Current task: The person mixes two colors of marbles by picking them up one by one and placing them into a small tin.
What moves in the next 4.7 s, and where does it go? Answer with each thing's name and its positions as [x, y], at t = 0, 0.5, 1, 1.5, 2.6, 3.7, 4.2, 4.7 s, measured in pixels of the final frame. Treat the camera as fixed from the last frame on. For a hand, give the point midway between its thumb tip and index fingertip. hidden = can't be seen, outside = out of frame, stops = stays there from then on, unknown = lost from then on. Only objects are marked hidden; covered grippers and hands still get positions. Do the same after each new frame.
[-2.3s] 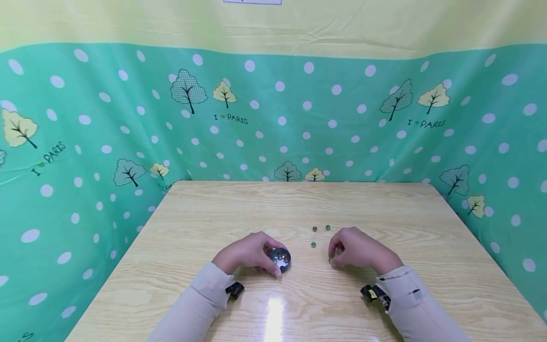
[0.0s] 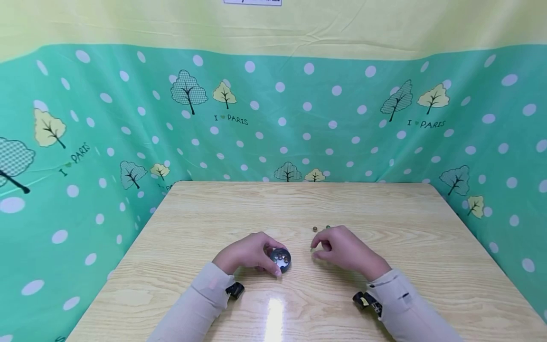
yellowish glass marble: [313, 253] [306, 248] [295, 251] [293, 253] [287, 257] [284, 260] hidden hidden
right hand: [310, 256] [304, 252] [292, 253] [290, 256] [284, 262] [284, 263] [288, 259] [292, 254]

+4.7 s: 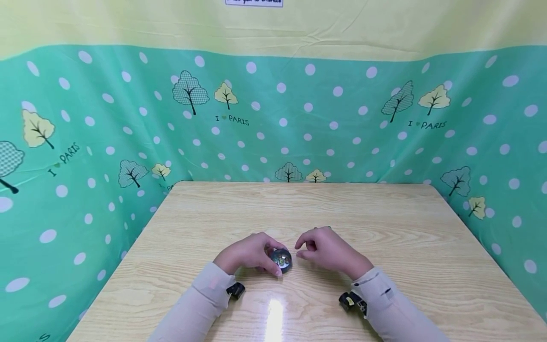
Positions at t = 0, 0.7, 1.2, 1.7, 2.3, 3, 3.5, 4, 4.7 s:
right hand: [293, 254] [301, 249] [307, 243] [313, 239] [311, 246] [311, 248] [311, 248] [309, 246] [302, 246]

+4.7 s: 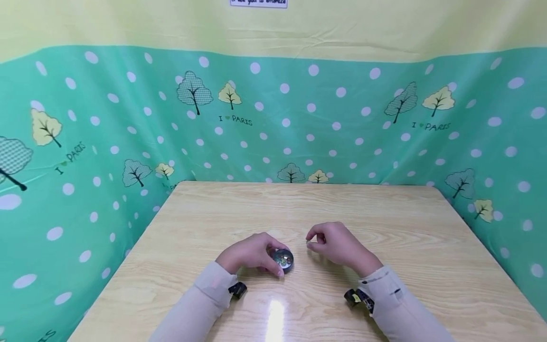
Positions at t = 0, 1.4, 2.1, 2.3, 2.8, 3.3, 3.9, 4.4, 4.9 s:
green glass marble: [308, 242] [293, 252] [289, 256] [289, 257] hidden hidden hidden hidden hidden
right hand: [305, 246] [289, 258] [285, 261] [286, 261] unknown

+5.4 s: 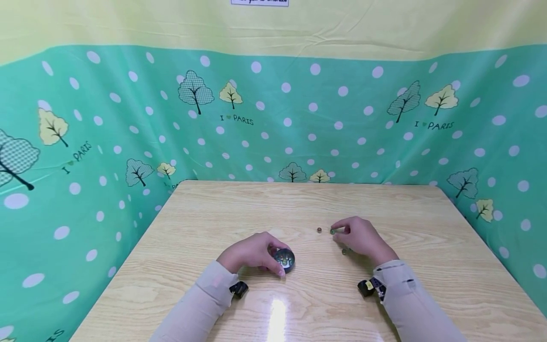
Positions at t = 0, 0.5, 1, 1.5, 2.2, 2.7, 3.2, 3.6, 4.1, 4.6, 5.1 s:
green glass marble: [332, 232] [332, 235] [329, 233] [325, 231] [318, 233] [311, 238] [303, 243] [297, 250] [292, 254] [290, 255] [288, 257]
right hand: [330, 234] [329, 237] [328, 235] [322, 234] [315, 236] [308, 241] [301, 247] [296, 254] [291, 257] stops

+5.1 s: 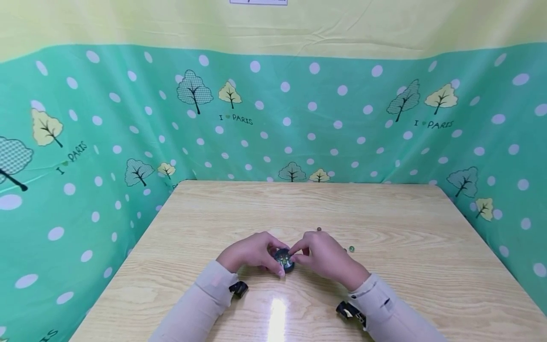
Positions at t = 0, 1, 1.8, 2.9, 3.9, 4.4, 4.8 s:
reddish-brown glass marble: [319, 230] [319, 230] [319, 230] [321, 238] [318, 239] [314, 239] [308, 242]
right hand: [288, 259] [300, 245] [312, 238] [319, 243] [315, 243] [310, 243] [306, 247]

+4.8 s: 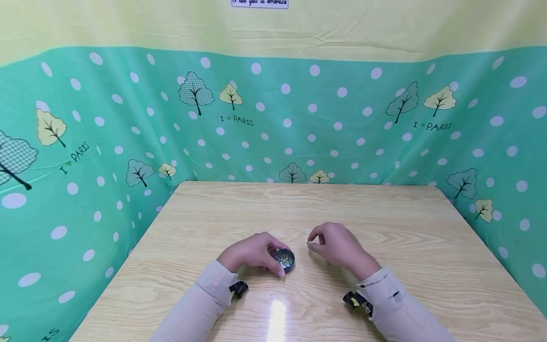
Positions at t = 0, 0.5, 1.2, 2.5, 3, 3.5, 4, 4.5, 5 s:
reddish-brown glass marble: [309, 242] [304, 246] [299, 253] [313, 271] [311, 265] [309, 260] [307, 255] [294, 250] [290, 251]
right hand: [306, 247] [301, 250] [296, 257] [299, 255] [318, 277] [318, 279] [304, 259] [292, 253] [287, 256]

